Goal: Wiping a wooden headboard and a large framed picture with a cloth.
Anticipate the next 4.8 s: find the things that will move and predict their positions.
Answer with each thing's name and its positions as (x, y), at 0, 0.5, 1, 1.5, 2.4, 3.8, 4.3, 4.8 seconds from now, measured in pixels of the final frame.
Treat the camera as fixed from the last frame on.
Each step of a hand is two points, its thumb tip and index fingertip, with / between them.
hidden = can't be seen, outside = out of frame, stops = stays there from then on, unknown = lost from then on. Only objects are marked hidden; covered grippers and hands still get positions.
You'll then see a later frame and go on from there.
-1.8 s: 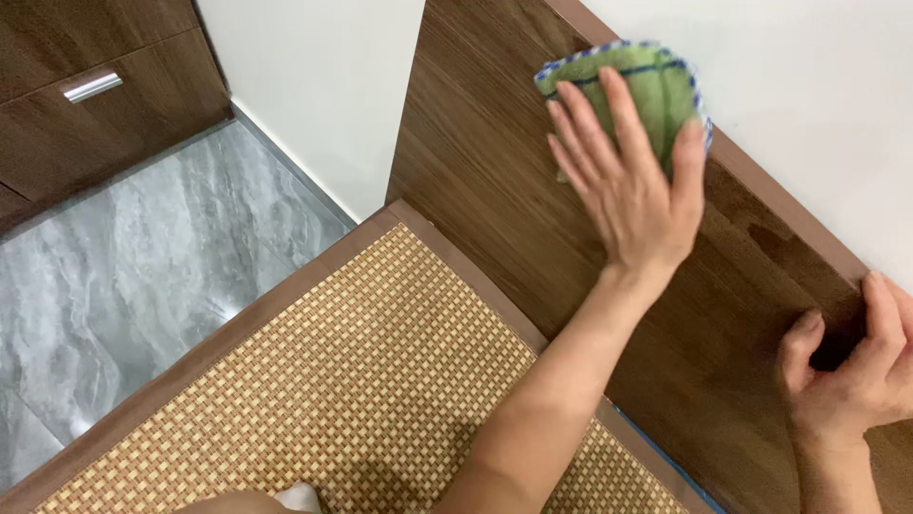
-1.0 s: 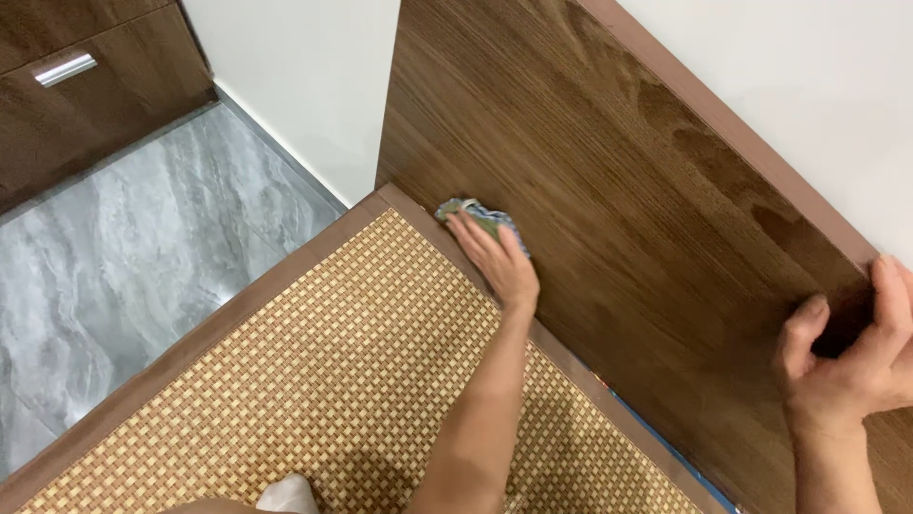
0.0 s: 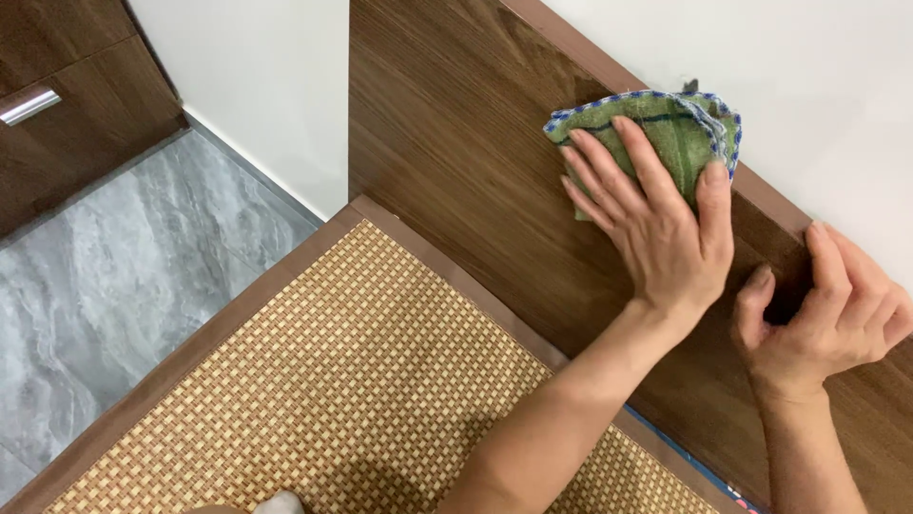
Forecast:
green cloth with blue trim: (653, 143) (535, 247) (507, 269) (810, 177) outside (838, 159) outside (625, 280)
left hand: (720, 170)/(617, 120) (575, 265)/(519, 233) (521, 265)/(482, 269) (859, 232)/(736, 147) (711, 85)/(700, 16) (694, 90)/(686, 23) (683, 69)/outside (664, 57)/outside
right hand: (777, 292)/(812, 252) (779, 291)/(809, 247) (778, 274)/(823, 231) (826, 258)/outside (836, 290)/outside (781, 206)/(851, 148) (863, 298)/outside (617, 328)/(596, 288)

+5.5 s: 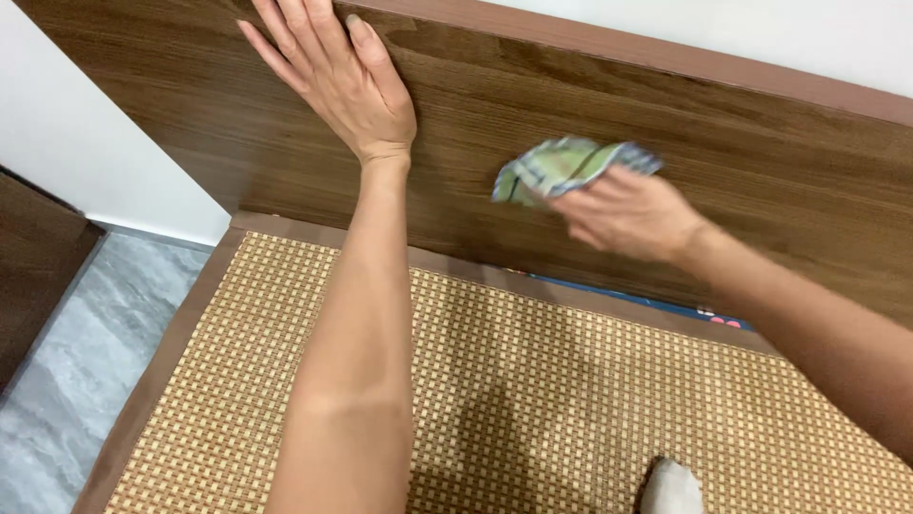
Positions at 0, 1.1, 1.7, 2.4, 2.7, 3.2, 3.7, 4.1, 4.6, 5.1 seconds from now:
green cloth with blue trim: (571, 170) (558, 263) (676, 180) (659, 189) (615, 253) (653, 236) (846, 82) (785, 163) (713, 271) (783, 236)
left hand: (356, 24)/outside (356, 27)/outside (337, 35)/outside (580, 102)/(599, 50) (588, 104)/(610, 48) (589, 96)/(607, 37) (583, 83)/(589, 22) (583, 85)/(592, 22) (600, 101)/(613, 33) (588, 88)/(599, 25)
right hand: (571, 231)/(530, 191) (575, 294)/(542, 274) (665, 253)/(605, 205) (646, 248)/(607, 202) (640, 287)/(597, 262) (694, 261)/(641, 256) (798, 160)/(777, 99) (749, 219)/(734, 167) (748, 291)/(699, 276) (840, 248)/(762, 248)

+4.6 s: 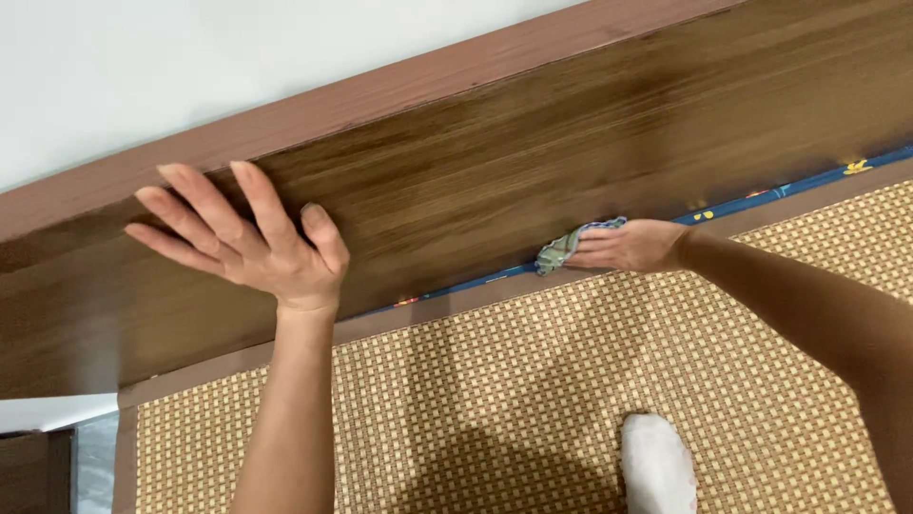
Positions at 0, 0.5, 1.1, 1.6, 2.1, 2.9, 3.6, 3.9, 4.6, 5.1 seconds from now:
green cloth with blue trim: (575, 246) (605, 200) (606, 38) outside (655, 46) (773, 6) outside (601, 50) (617, 52) outside
left hand: (298, 215)/(242, 165) (289, 198)/(235, 151) (334, 185)/(297, 137) (383, 211)/(359, 157) (390, 198)/(376, 149) (393, 203)/(366, 150) (410, 197)/(383, 143) (383, 187)/(369, 139) (386, 203)/(361, 149) (403, 197)/(378, 138)
right hand: (613, 250)/(564, 257) (657, 190)/(593, 221) (615, 109)/(602, 40) outside (629, 124)/(648, 47) (754, 91)/(788, 1) outside (593, 123)/(599, 60) (616, 127)/(615, 53) outside

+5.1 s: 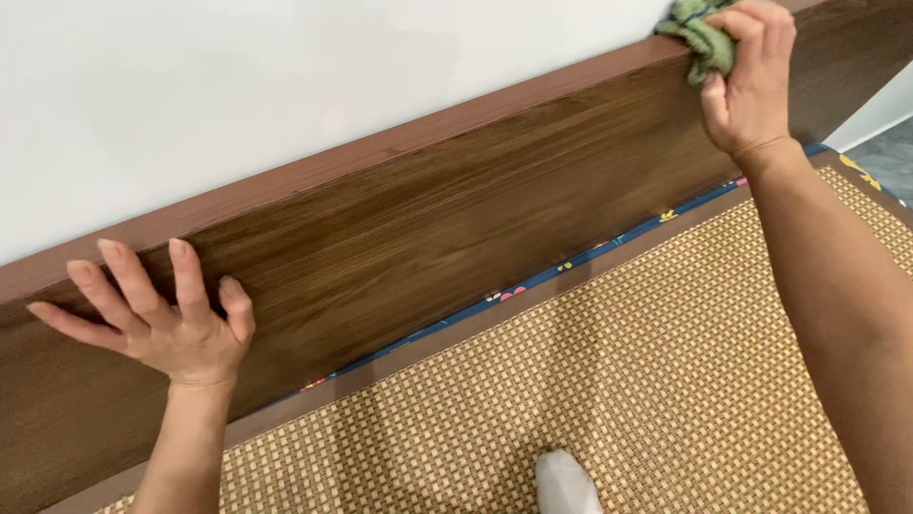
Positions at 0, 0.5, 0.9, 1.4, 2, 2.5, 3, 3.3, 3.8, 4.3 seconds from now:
green cloth with blue trim: (702, 34) (600, 54) (310, 165) (424, 278) (406, 254) (596, 116) (590, 220) (598, 150) (613, 97) (612, 196)
left hand: (222, 291)/(177, 237) (210, 279)/(169, 229) (192, 278)/(158, 235) (166, 293)/(129, 241) (170, 303)/(113, 248) (183, 313)/(108, 268) (258, 289)/(233, 239) (251, 280)/(226, 233) (251, 288)/(209, 249) (246, 295)/(209, 252)
right hand: (709, 76)/(715, 29) (603, 110)/(610, 58) (324, 228)/(266, 176) (452, 302)/(409, 299) (438, 280)/(388, 283) (552, 157)/(589, 108) (576, 224)/(598, 218) (577, 171)/(610, 164) (582, 131)/(621, 93) (602, 191)/(619, 190)

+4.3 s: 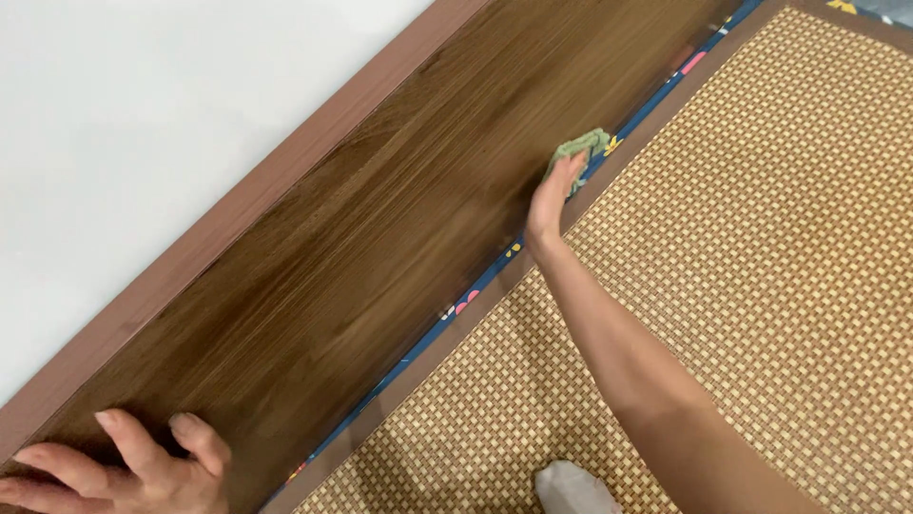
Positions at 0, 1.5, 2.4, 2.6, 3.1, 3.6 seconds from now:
green cloth with blue trim: (579, 157) (643, 66) (566, 177) (533, 183) (280, 181) outside
left hand: (184, 433)/(108, 416) (196, 430)/(118, 421) (180, 445)/(99, 431) (178, 450)/(92, 440) (169, 447)/(88, 432) outside
right hand: (566, 157)/(586, 146) (626, 68)/(650, 50) (544, 191)/(571, 171) (515, 199)/(545, 171) (305, 266)/(246, 220) outside

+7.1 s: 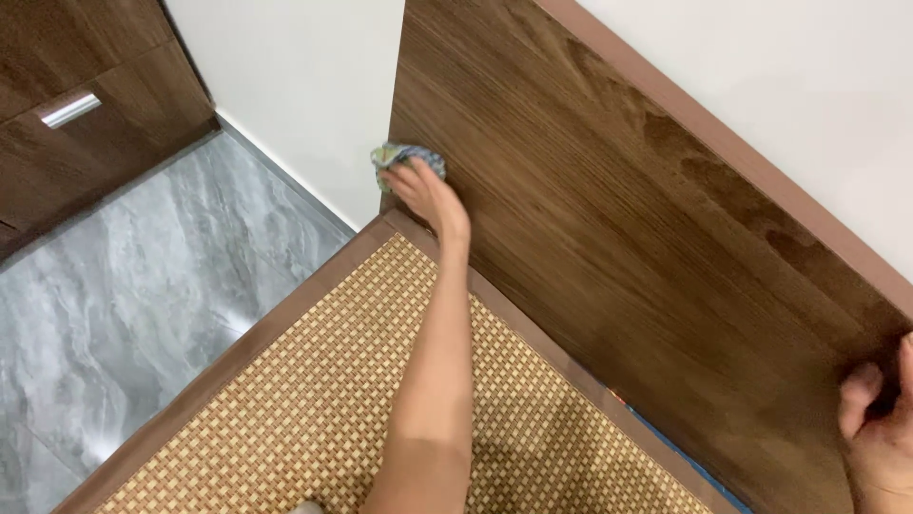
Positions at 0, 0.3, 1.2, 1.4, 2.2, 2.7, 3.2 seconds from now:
green cloth with blue trim: (407, 163) (439, 64) (435, 185) (426, 207) (662, 149) (497, 233) (468, 251)
left hand: (408, 160)/(379, 163) (463, 74)/(401, 57) (458, 199)/(412, 179) (438, 210)/(407, 210) (726, 190)/(656, 124) (528, 249)/(476, 219) (484, 247)/(452, 252)
right hand: (865, 373)/(887, 349) (850, 378)/(893, 354) (903, 391)/(903, 378) (881, 391)/(875, 387) (872, 368)/(888, 354) (874, 378)/outside (869, 372)/(896, 352)

